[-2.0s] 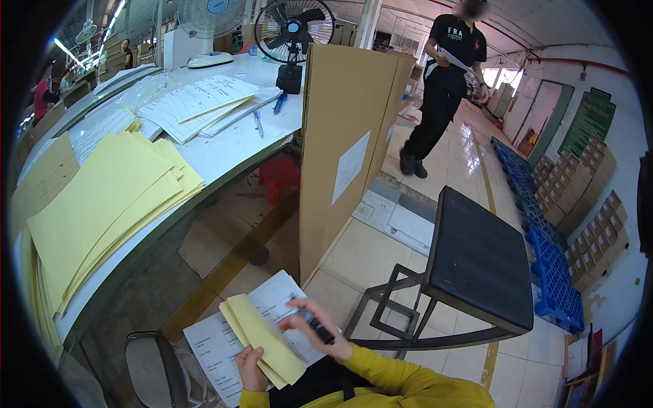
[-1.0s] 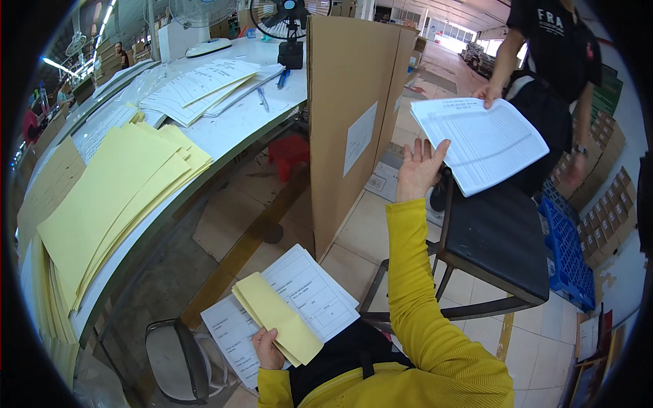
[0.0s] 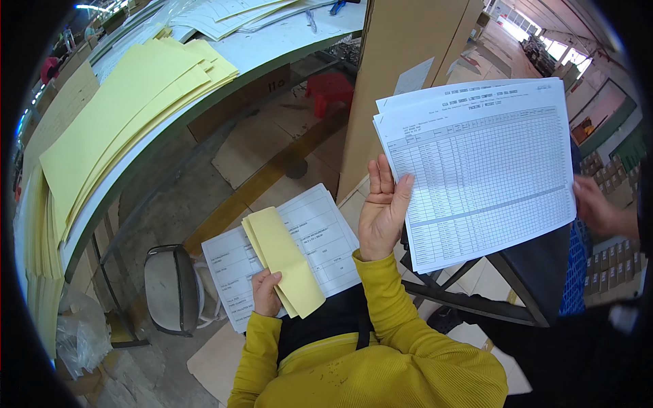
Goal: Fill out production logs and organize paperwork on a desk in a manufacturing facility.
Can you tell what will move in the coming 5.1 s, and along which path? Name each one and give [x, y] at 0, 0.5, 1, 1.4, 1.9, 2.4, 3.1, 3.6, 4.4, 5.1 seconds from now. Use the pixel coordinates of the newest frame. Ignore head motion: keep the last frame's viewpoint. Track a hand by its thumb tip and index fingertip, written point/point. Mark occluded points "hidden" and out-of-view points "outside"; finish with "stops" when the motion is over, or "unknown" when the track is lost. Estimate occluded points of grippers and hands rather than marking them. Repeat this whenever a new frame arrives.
white printed packing list sheets: [480, 168] [480, 172] [475, 171] [476, 170] [476, 169] [477, 169] [474, 169] [473, 169] [466, 165] [453, 151]

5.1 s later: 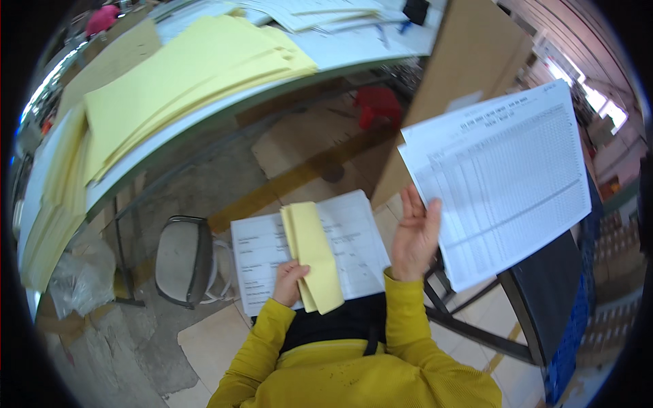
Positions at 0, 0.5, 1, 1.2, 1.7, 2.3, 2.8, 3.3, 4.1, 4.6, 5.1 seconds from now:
black marker: hidden [495, 191] [497, 32] [484, 14] outside [434, 30] [426, 24] outside outside [362, 191] [345, 267]
white printed packing list sheets: [500, 182] [403, 24] outside outside outside outside outside outside outside stops
left hand: [306, 268]/[314, 263] [315, 261]/[323, 257] [321, 262]/[330, 261] [320, 263]/[330, 262] [316, 266]/[325, 262] [314, 267]/[324, 264] [314, 269]/[323, 264] [315, 264]/[323, 259] [316, 258]/[322, 253] [318, 262]/[325, 257] [321, 265]/[325, 259]
right hand: [438, 203]/[436, 181] [432, 151]/[410, 141] [408, 11]/[387, 10] outside outside [396, 12]/[392, 10] [381, 1]/[379, 3] outside outside [314, 183]/[327, 155] [322, 278]/[337, 246]

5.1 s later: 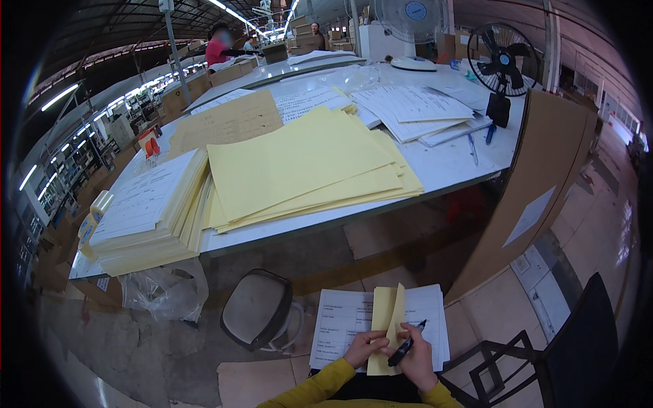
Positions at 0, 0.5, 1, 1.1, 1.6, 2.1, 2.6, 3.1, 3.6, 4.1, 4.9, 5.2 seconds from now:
black marker: [406, 346] [415, 346] [417, 347] [416, 347] [415, 347] [415, 345] [416, 352] [444, 340] [447, 343] [460, 343] [482, 342] [449, 348]
left hand: [385, 341]/[389, 336] [391, 343]/[390, 335] [393, 344]/[392, 334] [392, 344]/[392, 334] [392, 344]/[391, 335] [393, 343]/[394, 334] [393, 348]/[393, 338] [395, 343]/[397, 334] [387, 341]/[387, 346] [388, 348]/[387, 348] [358, 333]/[366, 339] [357, 334]/[366, 339]
right hand: [384, 351]/[404, 328] [392, 354]/[411, 331] [394, 354]/[411, 332] [393, 354]/[410, 332] [393, 354]/[410, 332] [393, 352]/[410, 331] [394, 357]/[407, 338] [423, 344]/[431, 325] [430, 344]/[439, 328] [430, 351]/[437, 334] [478, 330]/[470, 324] [433, 341]/[442, 338]

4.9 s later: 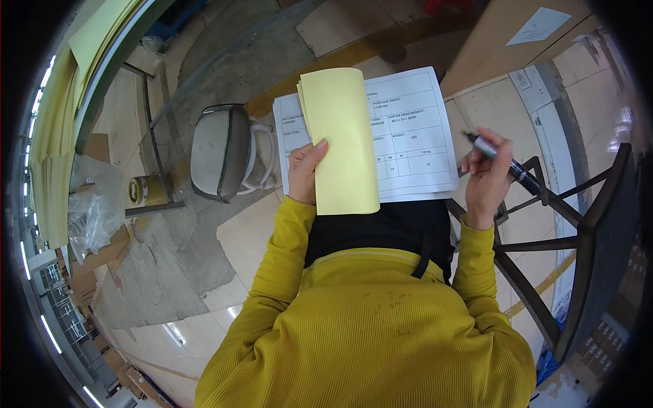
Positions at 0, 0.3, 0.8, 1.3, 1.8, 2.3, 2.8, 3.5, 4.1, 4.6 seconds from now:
black marker: [502, 161] [455, 161] [449, 152] [439, 156] [438, 157] [438, 155] [440, 154] [443, 155] [444, 156] [478, 155]
left hand: [322, 143]/[334, 149] [321, 145]/[335, 149] [318, 144]/[333, 144] [318, 144]/[332, 145] [317, 144]/[332, 143] [317, 145]/[331, 144] [318, 144]/[333, 142] [318, 145]/[331, 143] [317, 144]/[330, 142] [343, 158]/[342, 158]
right hand: [497, 142]/[482, 129] [431, 147]/[443, 143] [424, 135]/[438, 142] [413, 139]/[427, 147] [412, 139]/[426, 147] [413, 138]/[426, 146] [415, 137]/[427, 146] [420, 137]/[432, 146] [423, 137]/[433, 146] [465, 132]/[475, 130]

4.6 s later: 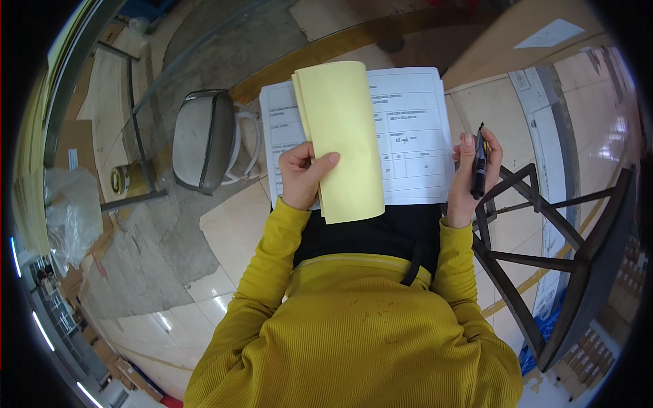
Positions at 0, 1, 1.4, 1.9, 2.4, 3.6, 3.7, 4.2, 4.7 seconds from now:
black marker: [479, 163] [434, 196] [431, 185] [436, 182] [496, 189] [427, 174] stops
left hand: [333, 157]/[333, 157] [392, 159]/[387, 150] [394, 165]/[385, 160] [393, 164]/[384, 160] [350, 146]/[354, 159] [303, 139]/[317, 149] stops
right hand: [468, 137]/[477, 136] [396, 194]/[409, 165] [384, 195]/[414, 148] [391, 188]/[416, 146] [485, 159]/[494, 143] [405, 152]/[419, 159] [407, 151]/[421, 159] stops

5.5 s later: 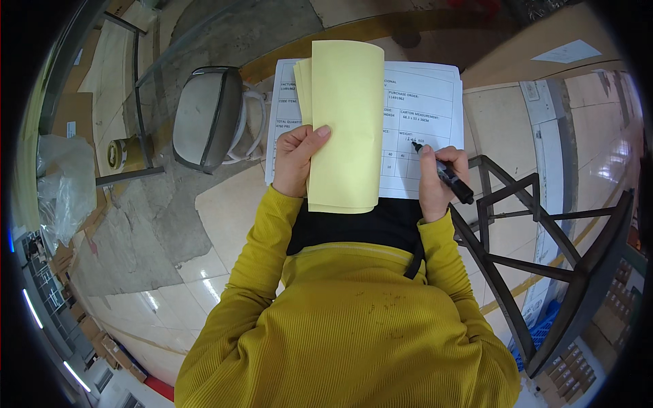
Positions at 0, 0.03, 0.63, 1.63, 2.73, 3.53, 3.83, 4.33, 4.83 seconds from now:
black marker: [445, 173] [448, 173] [491, 175] [460, 162] [450, 175] [442, 173] [444, 172] [445, 173] [449, 175]
left hand: [323, 127]/[329, 140] [326, 129]/[331, 140] [364, 140]/[351, 108] [323, 138]/[328, 140] [272, 147]/[291, 119] [284, 148]/[300, 129] stops
right hand: [429, 148]/[440, 158] [433, 147]/[444, 156] [476, 146]/[485, 136] [435, 151]/[452, 150] [433, 148]/[445, 159] [420, 150]/[434, 157] [423, 149]/[435, 156] [425, 150]/[436, 158] [430, 150]/[439, 159]

